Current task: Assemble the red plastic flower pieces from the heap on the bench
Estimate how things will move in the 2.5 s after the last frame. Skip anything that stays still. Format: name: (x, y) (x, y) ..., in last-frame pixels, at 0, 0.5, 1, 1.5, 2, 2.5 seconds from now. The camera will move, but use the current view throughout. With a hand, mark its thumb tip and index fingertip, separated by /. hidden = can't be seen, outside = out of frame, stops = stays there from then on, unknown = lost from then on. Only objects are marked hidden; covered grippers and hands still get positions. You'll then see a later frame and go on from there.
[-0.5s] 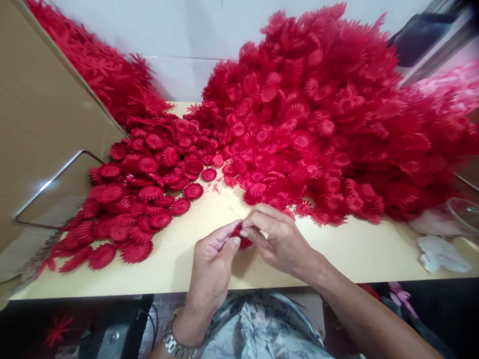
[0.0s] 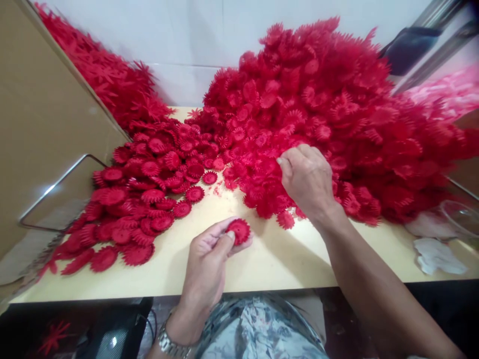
round red plastic flower piece: (239, 232) (243, 237) (240, 234) (237, 242) (247, 245) (246, 245)
left hand: (242, 230)/(241, 220) (240, 232)/(242, 220) (238, 230)/(239, 222) (248, 233)/(245, 235) (243, 223)/(242, 250) (256, 234)/(255, 243)
right hand: (283, 162)/(282, 170) (243, 229)/(246, 238) (281, 167)/(278, 170) (262, 221)/(254, 222) (245, 245)/(250, 243) (288, 181)/(279, 180)

